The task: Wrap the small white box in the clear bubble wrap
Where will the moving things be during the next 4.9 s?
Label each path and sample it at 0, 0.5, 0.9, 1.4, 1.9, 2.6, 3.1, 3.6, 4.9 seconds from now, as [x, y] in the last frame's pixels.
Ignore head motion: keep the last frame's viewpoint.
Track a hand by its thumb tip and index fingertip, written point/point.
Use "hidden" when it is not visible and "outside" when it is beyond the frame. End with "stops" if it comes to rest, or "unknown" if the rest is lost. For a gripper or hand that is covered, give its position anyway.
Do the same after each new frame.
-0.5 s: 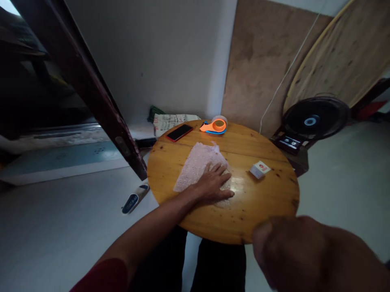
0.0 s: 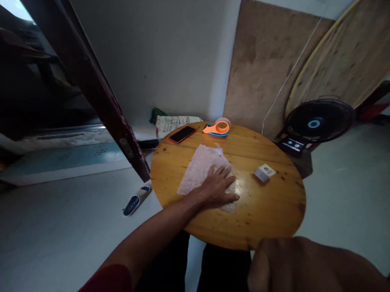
small white box: [264, 173] [264, 173] [264, 173] [261, 170] [226, 157] [223, 163] [222, 167] hidden [217, 166]
clear pinkish bubble wrap sheet: [208, 176] [207, 174] [209, 174] [209, 175] [209, 174] [212, 175] [214, 170] [215, 174] [215, 174]
left hand: [238, 199]/[236, 180] [239, 199]/[238, 177] [228, 182]/[225, 169] [230, 188]/[225, 170] [231, 185]/[228, 166] [217, 186]/[214, 167] [215, 179]/[210, 163] [213, 179]/[206, 164] [211, 179]/[206, 164]

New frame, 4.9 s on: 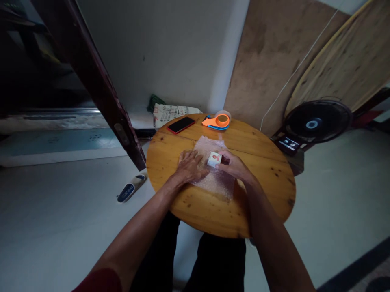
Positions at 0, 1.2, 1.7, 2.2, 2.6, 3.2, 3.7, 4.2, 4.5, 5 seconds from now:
small white box: [214, 160] [215, 161] [217, 160] [218, 160] [217, 161] [216, 168] [212, 168] [215, 169] stops
clear pinkish bubble wrap sheet: [211, 167] [213, 169] [219, 158] [217, 157] [218, 158] [217, 165] [213, 165] [212, 164] [213, 164] [217, 166]
left hand: [208, 172]/[203, 157] [198, 187]/[204, 183] [208, 158]/[209, 160] [214, 154]/[212, 151] [214, 156]/[213, 157] [212, 163]/[211, 164] [202, 165]/[202, 163] [198, 166]/[190, 157] [201, 168]/[191, 168] unknown
right hand: [216, 166]/[216, 157] [216, 166]/[215, 158] [232, 149]/[222, 152] [223, 157]/[224, 158] [224, 160]/[225, 160] [222, 162]/[220, 161] [215, 168]/[212, 166] stops

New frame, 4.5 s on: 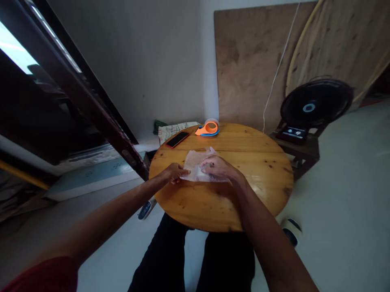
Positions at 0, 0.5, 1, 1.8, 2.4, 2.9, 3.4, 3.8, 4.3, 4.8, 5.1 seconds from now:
right hand: [203, 171]/[200, 169] [204, 170]/[200, 169] [205, 170]/[204, 171] [212, 163]/[214, 165] [221, 171]/[225, 174] [211, 164]/[217, 155] [203, 166]/[203, 167] [204, 173]/[201, 167] [206, 177]/[204, 161] [207, 175]/[202, 161] [206, 161]/[202, 158]

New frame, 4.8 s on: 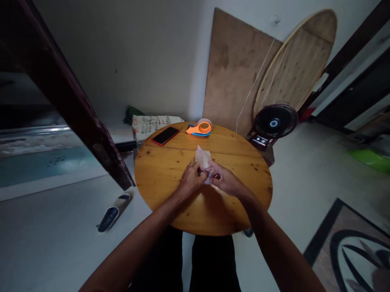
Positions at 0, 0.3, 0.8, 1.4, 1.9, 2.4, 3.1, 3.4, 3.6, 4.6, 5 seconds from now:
clear pinkish bubble wrap sheet: [204, 165] [206, 166] [205, 166] [205, 166] [205, 166] [205, 164] [207, 169] [206, 175] [207, 177] [207, 182] [209, 176]
left hand: [206, 172]/[203, 172] [206, 174]/[204, 173] [206, 174]/[205, 172] [205, 175]/[208, 168] [205, 175]/[210, 168] [205, 175]/[210, 169] [205, 173]/[198, 158] [204, 174]/[203, 168] [202, 177]/[204, 174] [205, 183]/[207, 177] [214, 177]/[213, 171]
right hand: [211, 178]/[205, 163] [207, 163]/[201, 159] [208, 155]/[203, 154] [211, 154]/[211, 155] [203, 157]/[205, 157] [205, 154]/[208, 155] [209, 166]/[212, 165] [210, 175]/[209, 173] [213, 180]/[209, 176] [213, 182]/[208, 180] [211, 171]/[210, 169]

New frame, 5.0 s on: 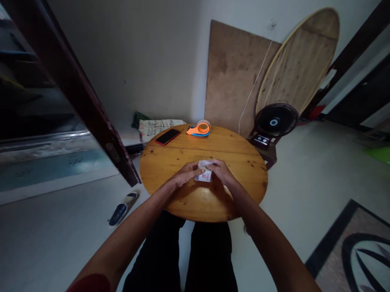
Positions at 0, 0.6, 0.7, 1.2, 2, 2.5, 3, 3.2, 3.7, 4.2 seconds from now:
left hand: [207, 170]/[208, 167] [206, 168]/[206, 167] [206, 168]/[206, 168] [206, 167]/[206, 168] [203, 164]/[204, 168] [202, 163]/[203, 168] [201, 163]/[203, 167] [201, 165]/[204, 165] [202, 165]/[204, 165] [196, 164]/[197, 160]

